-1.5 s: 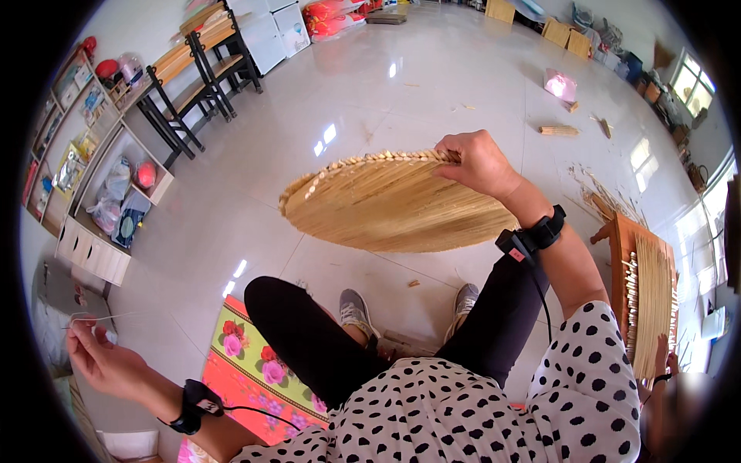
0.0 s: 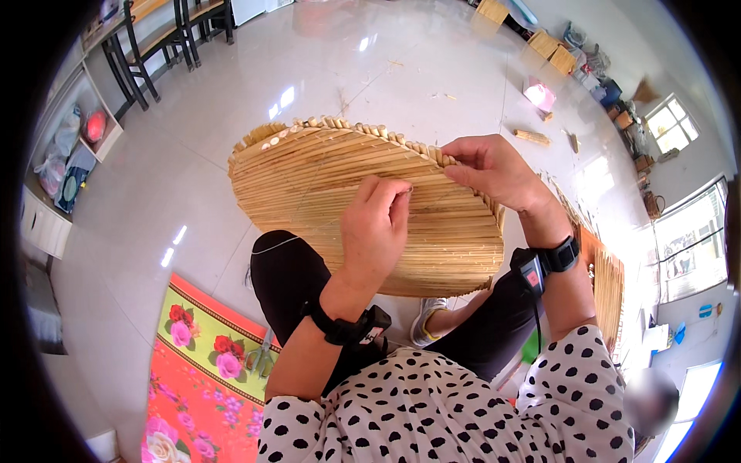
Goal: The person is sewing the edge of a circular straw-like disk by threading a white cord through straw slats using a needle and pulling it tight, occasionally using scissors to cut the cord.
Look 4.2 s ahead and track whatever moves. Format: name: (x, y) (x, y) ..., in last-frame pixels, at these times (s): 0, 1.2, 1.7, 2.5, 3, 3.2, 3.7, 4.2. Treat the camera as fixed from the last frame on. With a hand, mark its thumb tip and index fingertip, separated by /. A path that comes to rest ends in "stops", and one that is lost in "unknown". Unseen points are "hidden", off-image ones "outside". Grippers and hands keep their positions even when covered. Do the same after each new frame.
round woven straw disk: (368, 208) (372, 219) (375, 220) (373, 219) (370, 219) (370, 220) (368, 220) (355, 225)
needle threaded with white cord: (410, 189) (419, 193) (417, 190) (396, 193) (399, 192) (406, 195) (395, 197) (168, 341)
left hand: (403, 194)/(404, 187) (411, 207)/(409, 204) (403, 208)/(411, 193) (392, 199)/(391, 195) (390, 197)/(389, 198) (401, 199)/(398, 198) (378, 211)/(376, 210) (179, 351)/(174, 332)
right hand: (446, 170)/(436, 158) (442, 195)/(430, 170) (441, 204)/(431, 175) (436, 194)/(427, 171) (430, 195)/(423, 173) (427, 196)/(420, 172) (426, 189)/(421, 167) (440, 180)/(434, 161)

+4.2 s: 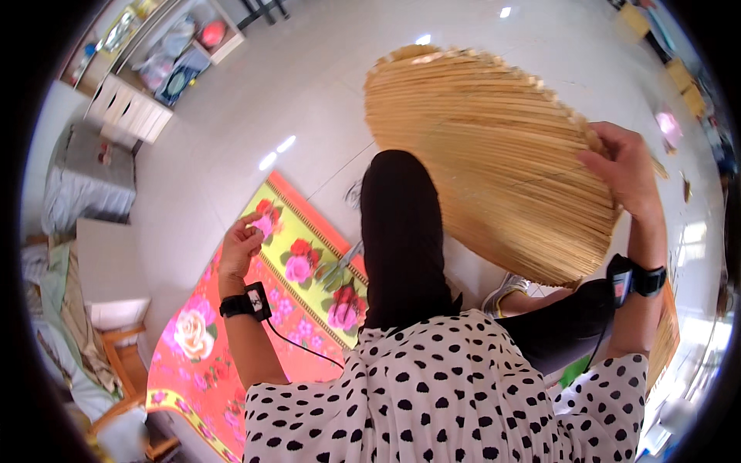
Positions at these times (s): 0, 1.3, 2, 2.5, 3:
round woven straw disk: (492, 166) (476, 148) (483, 157) (484, 161) (488, 161)
needle threaded with white cord: (251, 225) (472, 152) (523, 147) (525, 146) (535, 151)
left hand: (259, 237)/(261, 219) (467, 160)/(468, 148) (515, 150)/(513, 147) (516, 150)/(511, 149) (523, 151)/(523, 148)
right hand: (581, 153)/(579, 134) (546, 139)/(543, 117) (546, 154)/(544, 129) (542, 159)/(538, 130) (548, 159)/(555, 146)

